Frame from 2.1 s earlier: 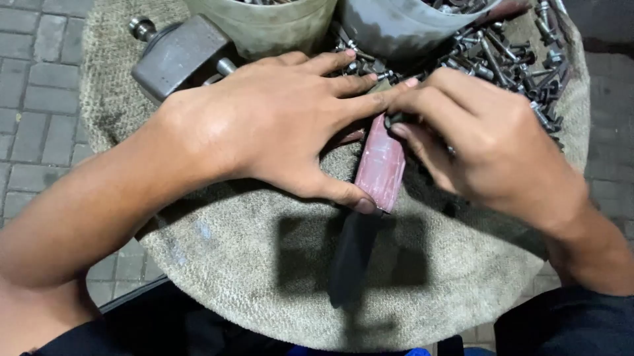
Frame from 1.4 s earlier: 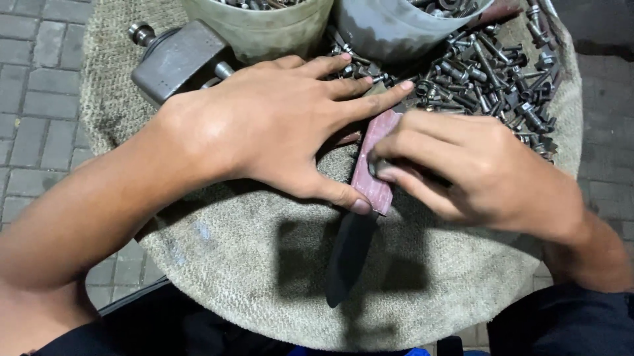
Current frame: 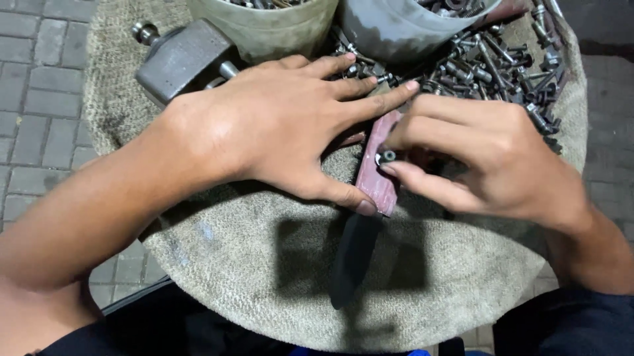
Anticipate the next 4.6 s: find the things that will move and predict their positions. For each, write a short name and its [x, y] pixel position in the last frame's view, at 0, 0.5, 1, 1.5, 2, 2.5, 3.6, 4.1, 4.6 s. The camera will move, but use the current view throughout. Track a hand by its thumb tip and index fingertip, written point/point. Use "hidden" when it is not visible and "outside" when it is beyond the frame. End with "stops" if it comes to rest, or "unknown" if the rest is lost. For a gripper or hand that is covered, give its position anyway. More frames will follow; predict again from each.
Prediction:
hex flange bolt: [385, 158] [383, 162] [388, 140] [385, 160] [385, 153] [387, 153] [392, 122] [374, 184] [379, 199]
folded pink sandpaper: [377, 166] [375, 165] [380, 165] [377, 165] [379, 167] [377, 164] [381, 168] [375, 158] [383, 153]
right hand: [387, 166]/[392, 148] [381, 162]/[394, 159] [385, 145]/[390, 132] [387, 167]/[385, 150] [378, 168]/[398, 148] [388, 161]/[388, 154] [391, 124]/[388, 106] [381, 192]/[378, 179] [381, 205]/[375, 200]

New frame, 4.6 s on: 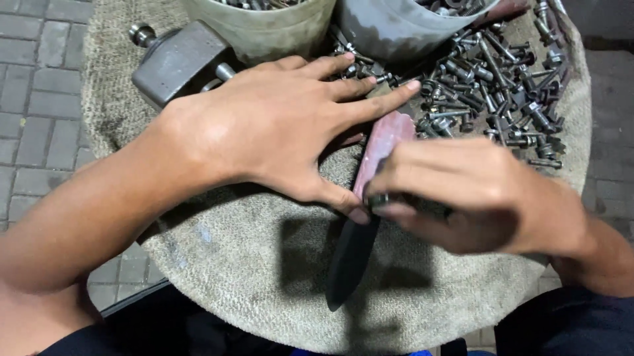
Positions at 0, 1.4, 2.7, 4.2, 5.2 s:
hex flange bolt: [376, 200] [442, 117] [460, 103] [390, 120] [388, 126]
folded pink sandpaper: [381, 153] [383, 161] [383, 159] [381, 164] [381, 171]
right hand: [379, 207]/[373, 201] [450, 96]/[432, 109] [475, 83]/[436, 110] [389, 127]/[398, 110] [380, 134]/[380, 113]

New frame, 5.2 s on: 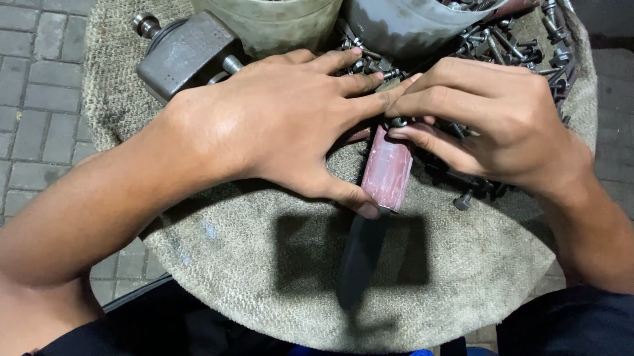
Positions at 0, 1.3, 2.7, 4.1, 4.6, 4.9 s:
hex flange bolt: [398, 123] [400, 133] [410, 112] [400, 198] [397, 132] [398, 130]
folded pink sandpaper: [388, 168] [387, 161] [391, 161] [391, 150] [388, 162] [389, 164]
right hand: [390, 131]/[390, 109] [388, 145]/[410, 136] [403, 113]/[421, 101] [403, 208]/[388, 193] [401, 130]/[401, 128] [402, 130]/[401, 128]

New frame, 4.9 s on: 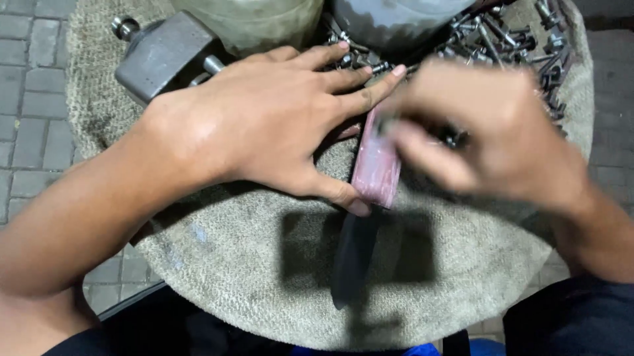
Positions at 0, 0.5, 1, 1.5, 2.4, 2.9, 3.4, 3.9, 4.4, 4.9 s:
hex flange bolt: [382, 125] [398, 101] [386, 157] [387, 189] [437, 134] [434, 135] [435, 141] [444, 139] [437, 113] [400, 117]
left hand: [371, 217]/[402, 69] [369, 215]/[399, 69] [368, 215]/[397, 71] [364, 215]/[396, 73] [370, 214]/[398, 71] [369, 214]/[398, 70] [367, 215]/[397, 70] [370, 221]/[390, 62] [452, 119]/[454, 71] [412, 125]/[418, 81]
right hand: [386, 125]/[386, 122] [398, 103]/[399, 87] [394, 166]/[400, 155] [384, 196]/[388, 195] [444, 113]/[441, 115] [442, 112]/[437, 115] [439, 110]/[437, 124] [442, 99]/[438, 133] [449, 77]/[422, 110] [402, 125]/[391, 85]

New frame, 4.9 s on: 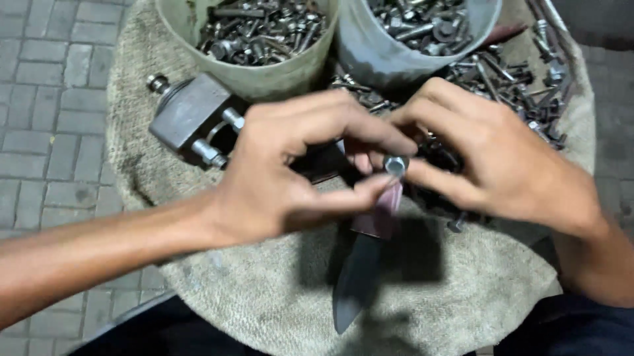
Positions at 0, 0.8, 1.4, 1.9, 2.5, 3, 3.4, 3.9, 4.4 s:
hex flange bolt: [395, 165] [366, 137] [359, 132] [362, 131] [369, 151] [369, 155] [372, 163] [375, 171] [378, 170]
folded pink sandpaper: [382, 201] [395, 182] [445, 184] [458, 140] [442, 142] [474, 153] [440, 162] [444, 111] [441, 110]
black-handled wire brush: [369, 238] [369, 238] [369, 238] [369, 238] [393, 231] [397, 236] stops
left hand: [401, 182]/[404, 146] [364, 155]/[373, 118] [362, 155]/[362, 123] [368, 163]/[363, 138] [367, 174]/[360, 148] [368, 177]/[360, 151] [374, 185]/[364, 162] [373, 183]/[369, 165] [383, 188]/[370, 165]
right hand: [400, 166]/[391, 128] [400, 194]/[426, 146] [449, 163]/[461, 147] [468, 104]/[478, 79] [422, 147]/[458, 88] [474, 173]/[462, 133] [432, 164]/[443, 138] [431, 210]/[415, 178] [433, 139]/[439, 136]

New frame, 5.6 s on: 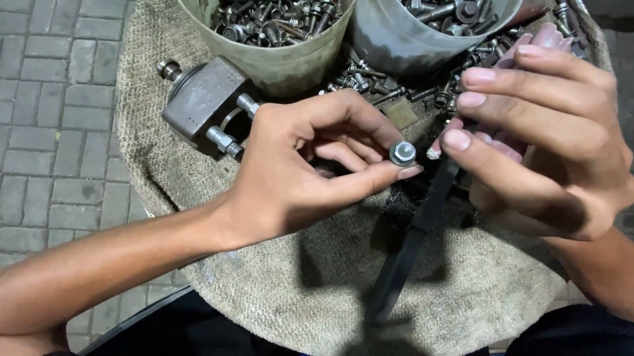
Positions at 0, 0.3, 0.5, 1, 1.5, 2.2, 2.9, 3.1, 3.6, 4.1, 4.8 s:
folded pink sandpaper: [500, 114] [492, 111] [482, 112] [473, 117] [472, 114] [502, 94] [471, 118] [500, 87] [488, 102] [475, 109] [475, 110]
left hand: [406, 176]/[397, 148] [409, 176]/[408, 147] [411, 175]/[411, 146] [406, 175]/[410, 153] [407, 175]/[409, 156] [408, 178]/[410, 159] [405, 178]/[410, 159] [407, 181]/[410, 160] [411, 177]/[424, 156] [407, 176]/[417, 166] [403, 177]/[416, 166]
right hand: [479, 135]/[449, 142] [462, 122]/[440, 138] [451, 120]/[434, 137] [432, 143]/[428, 153] [430, 149]/[431, 152] [474, 109]/[473, 119] [412, 169]/[417, 173] [467, 105]/[464, 109] [455, 123]/[462, 129] [452, 130]/[442, 141] [443, 156]/[436, 158]

